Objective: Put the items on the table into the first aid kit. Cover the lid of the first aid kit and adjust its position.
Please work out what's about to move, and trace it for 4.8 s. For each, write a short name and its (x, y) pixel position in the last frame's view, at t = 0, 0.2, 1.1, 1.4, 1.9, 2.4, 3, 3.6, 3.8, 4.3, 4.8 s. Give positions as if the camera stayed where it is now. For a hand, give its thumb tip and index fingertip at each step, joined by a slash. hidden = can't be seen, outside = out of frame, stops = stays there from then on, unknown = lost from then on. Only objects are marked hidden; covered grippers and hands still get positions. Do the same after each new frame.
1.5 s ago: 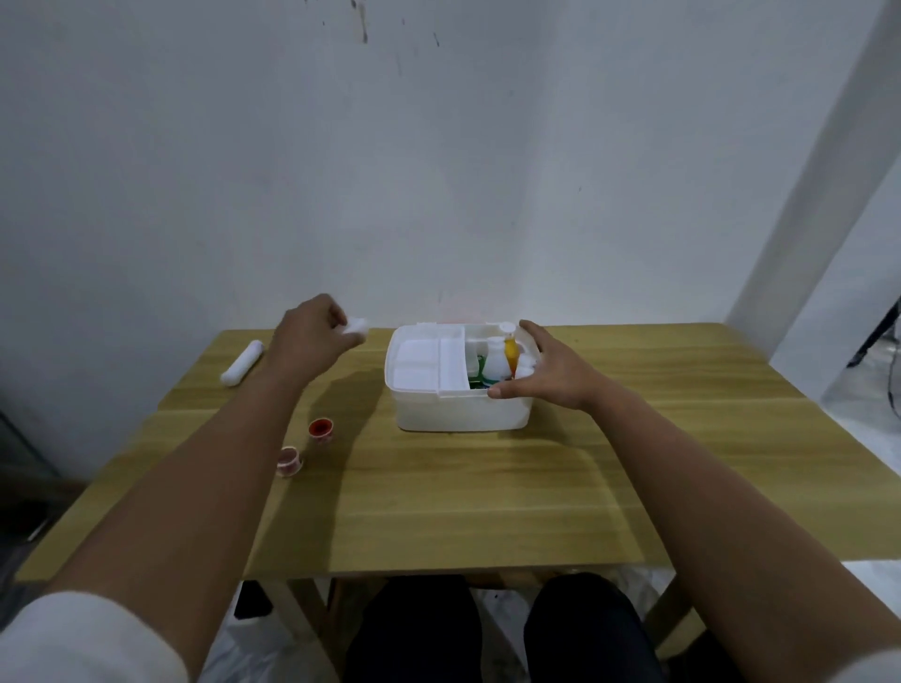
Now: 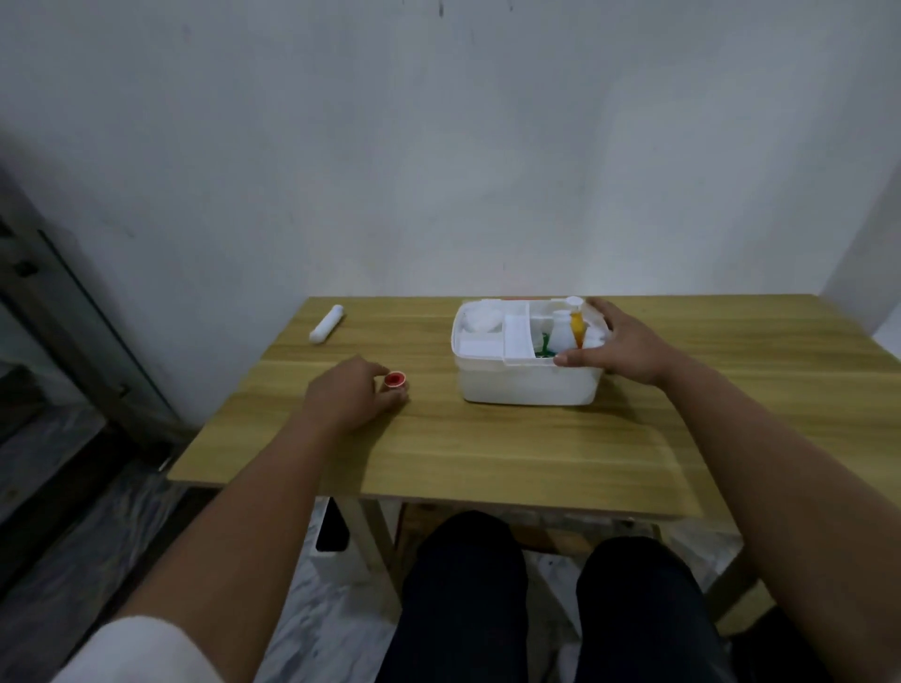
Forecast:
tape roll with bright red core: (396, 383) (398, 382) (496, 326) (492, 334) (490, 343) stops
white gauze roll: (327, 324) (327, 324) (327, 324) (327, 324) (327, 324) (336, 312) (414, 324) (517, 340) stops
clear kit lid with red handle: hidden hidden hidden hidden hidden hidden hidden hidden (526, 295) (523, 297) (527, 254)
left hand: (410, 391)/(385, 374) (410, 384)/(392, 380) (491, 335)/(478, 330) (489, 345)/(469, 338) (384, 318)/(377, 310) (335, 329)/(330, 311) (524, 293)/(517, 292) (511, 301)/(503, 316) (464, 281)/(460, 293) (466, 289)/(464, 307) (455, 228)/(465, 262)
right hand: (557, 363)/(579, 301) (555, 361)/(581, 299) (556, 363)/(586, 300) (555, 362)/(587, 301) (556, 365)/(586, 299) (560, 364)/(586, 299) (556, 364)/(587, 302) (560, 350)/(589, 302) (597, 280)/(594, 313) (585, 294)/(583, 314) (606, 228)/(585, 262)

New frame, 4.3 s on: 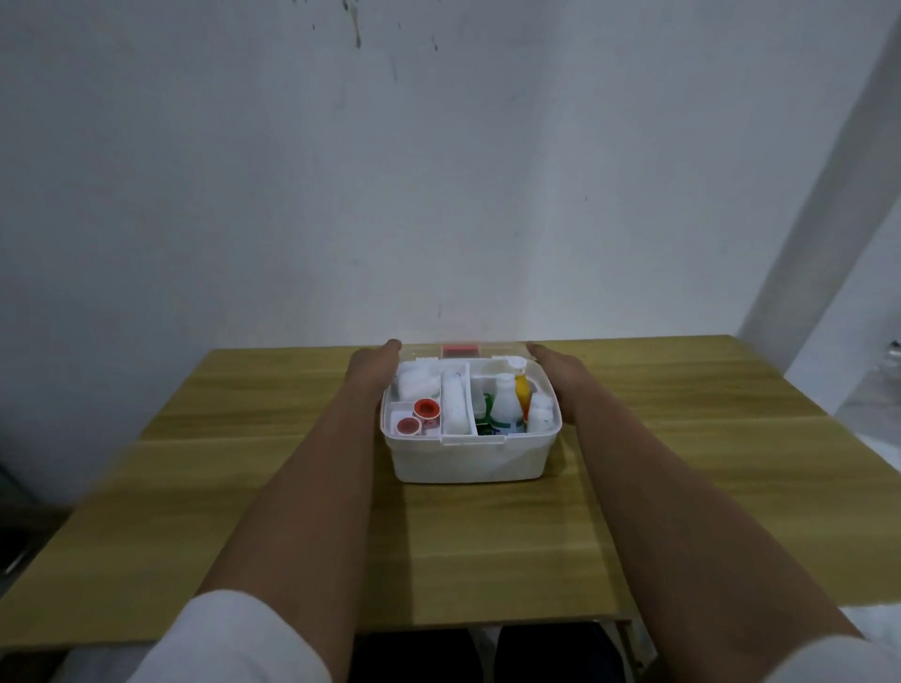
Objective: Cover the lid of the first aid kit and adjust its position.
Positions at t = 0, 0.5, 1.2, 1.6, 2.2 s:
white first aid kit box: (470, 431) (470, 431) (470, 431) (472, 439) (475, 388)
clear kit lid with red handle: (462, 351) (464, 309) (473, 398) (472, 401) (474, 347)
left hand: (398, 345)/(396, 363) (382, 282)/(395, 316) (416, 362)/(402, 360) (470, 464)/(394, 369) (450, 366)/(414, 325)
right hand: (526, 348)/(525, 367) (547, 284)/(526, 316) (525, 361)/(532, 353) (486, 461)/(538, 359) (493, 363)/(536, 315)

